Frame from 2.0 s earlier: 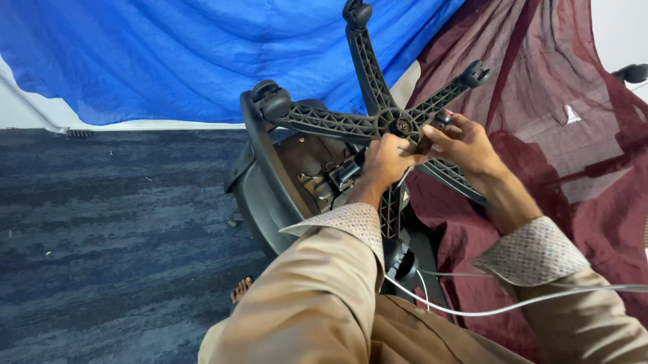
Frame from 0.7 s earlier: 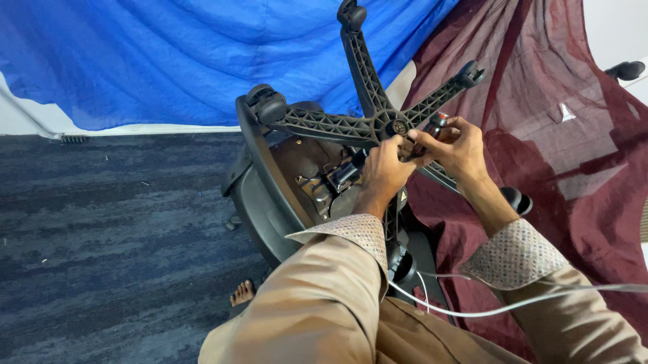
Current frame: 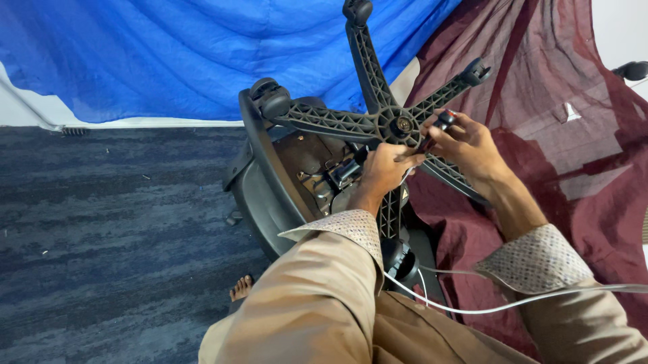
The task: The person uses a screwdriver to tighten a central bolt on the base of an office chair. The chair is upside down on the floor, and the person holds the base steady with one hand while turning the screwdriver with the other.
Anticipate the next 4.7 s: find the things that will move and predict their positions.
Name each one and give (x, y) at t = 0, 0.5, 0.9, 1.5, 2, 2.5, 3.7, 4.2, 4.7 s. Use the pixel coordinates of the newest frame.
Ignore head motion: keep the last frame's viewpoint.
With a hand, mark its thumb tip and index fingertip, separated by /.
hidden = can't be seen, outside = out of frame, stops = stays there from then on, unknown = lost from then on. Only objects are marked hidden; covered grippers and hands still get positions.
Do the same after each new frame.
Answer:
right hand: (435, 130)/(435, 117) (436, 128)/(436, 123) (433, 125)/(447, 123) (434, 132)/(436, 116) (440, 135)/(438, 124) (436, 133)/(439, 117) (426, 132)/(447, 132) stops

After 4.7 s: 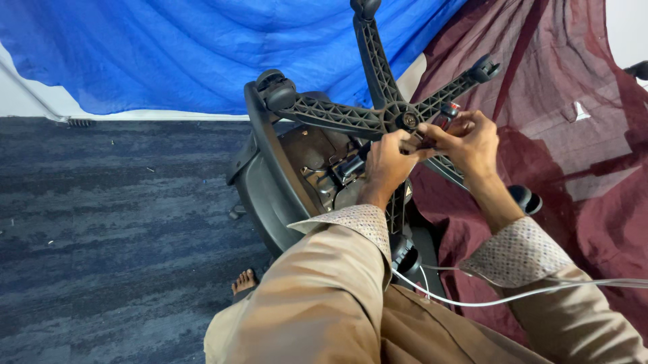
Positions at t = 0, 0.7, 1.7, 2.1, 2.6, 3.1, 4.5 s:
red and black screwdriver: (434, 129) (433, 135) (468, 128) (463, 126) (440, 134) (437, 134) (431, 130)
left hand: (435, 152)/(416, 142) (430, 151)/(419, 150) (401, 176)/(400, 149) (398, 173)/(399, 156) (432, 165)/(416, 154) (440, 154)/(424, 139) (429, 143)/(422, 141)
right hand: (430, 130)/(454, 125) (433, 119)/(436, 110) (480, 102)/(488, 108) (474, 101)/(482, 102) (434, 122)/(448, 118) (435, 123)/(450, 115) (449, 118)/(446, 98)

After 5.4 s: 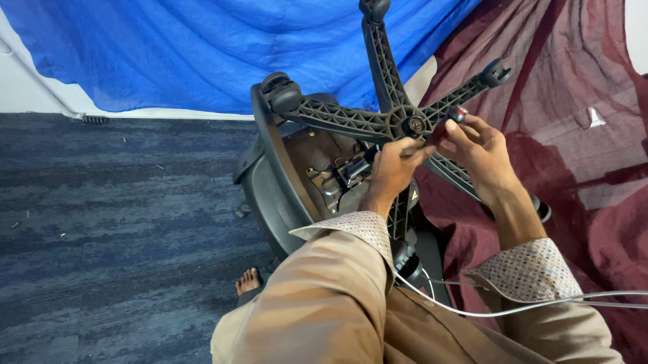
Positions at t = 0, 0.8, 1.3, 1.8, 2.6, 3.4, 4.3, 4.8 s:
left hand: (436, 147)/(426, 139) (433, 150)/(421, 141) (439, 159)/(422, 149) (438, 159)/(420, 146) (424, 150)/(419, 154) (430, 146)/(420, 143) (438, 155)/(418, 141) (437, 155)/(422, 142)
right hand: (450, 124)/(449, 116) (439, 132)/(447, 125) (439, 129)/(442, 120) (438, 128)/(444, 119) (445, 132)/(442, 116) (436, 123)/(443, 121) (434, 128)/(439, 119) (442, 130)/(442, 126)

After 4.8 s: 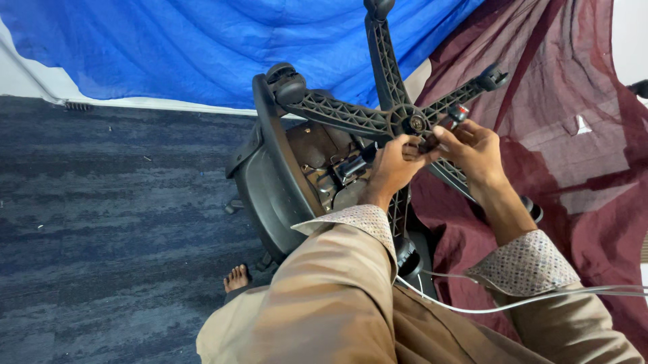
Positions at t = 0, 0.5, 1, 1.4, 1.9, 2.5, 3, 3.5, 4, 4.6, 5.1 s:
left hand: (433, 155)/(419, 142) (436, 157)/(426, 149) (433, 163)/(422, 152) (427, 159)/(417, 158) (432, 159)/(420, 154) (434, 162)/(420, 153) (431, 162)/(420, 152) (432, 156)/(421, 145) (432, 160)/(417, 146) (429, 148)/(418, 136) (426, 156)/(416, 144)
right hand: (440, 130)/(440, 127) (444, 136)/(444, 128) (440, 134)/(441, 124) (442, 139)/(441, 126) (446, 136)/(445, 119) (437, 131)/(440, 124) (436, 135)/(442, 132) (437, 135)/(442, 127) (435, 131)/(442, 122) (444, 124)/(447, 116) (437, 128)/(440, 119)

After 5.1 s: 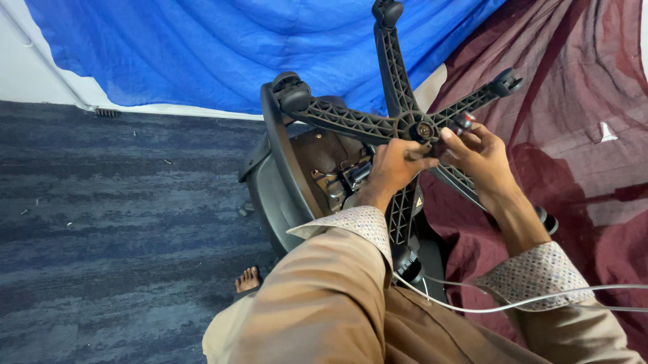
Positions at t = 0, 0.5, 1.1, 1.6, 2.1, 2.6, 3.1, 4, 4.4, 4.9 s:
red and black screwdriver: (446, 140) (474, 130) (450, 139) (450, 141) (449, 140) (446, 144) (442, 138) (448, 129) (451, 134) (452, 135)
black office chair with five-legged wheeled base: (371, 167) (371, 167) (371, 167) (371, 167) (371, 167) (371, 167) (371, 167) (382, 166) (384, 170) (379, 173)
left hand: (437, 162)/(427, 149) (411, 175)/(409, 161) (449, 157)/(432, 146) (449, 158)/(436, 141) (442, 159)/(430, 146) (441, 160)/(428, 147) (440, 157)/(427, 149) (450, 150)/(429, 142) (451, 150)/(439, 142) (448, 155)/(438, 148)
right hand: (448, 134)/(452, 125) (487, 117)/(495, 108) (442, 135)/(455, 118) (445, 127)/(453, 125) (444, 128)/(449, 125) (440, 128)/(445, 129) (438, 135)/(445, 127) (444, 126)/(452, 117) (454, 126)/(457, 115) (458, 137)/(459, 122)

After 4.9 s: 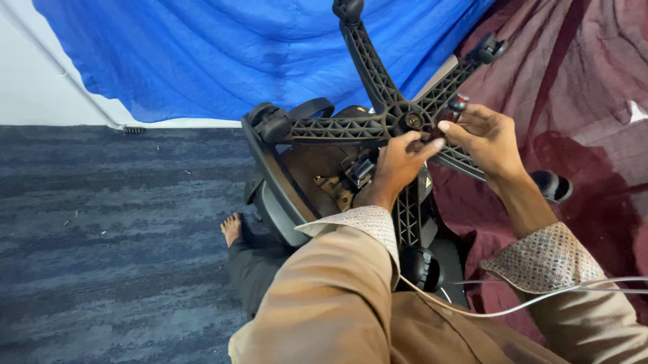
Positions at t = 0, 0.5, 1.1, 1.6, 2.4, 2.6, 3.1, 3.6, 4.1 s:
left hand: (440, 145)/(432, 138) (447, 147)/(427, 131) (443, 145)/(427, 141) (444, 150)/(431, 146) (443, 153)/(427, 143) (441, 149)/(429, 148) (445, 149)/(426, 147) (451, 145)/(430, 140) (453, 150)/(430, 138)
right hand: (445, 126)/(447, 109) (447, 120)/(451, 107) (443, 127)/(454, 118) (439, 134)/(447, 126) (445, 129)/(446, 117) (439, 127)/(445, 117) (436, 129)/(447, 115) (441, 120)/(448, 120) (438, 121)/(443, 115)

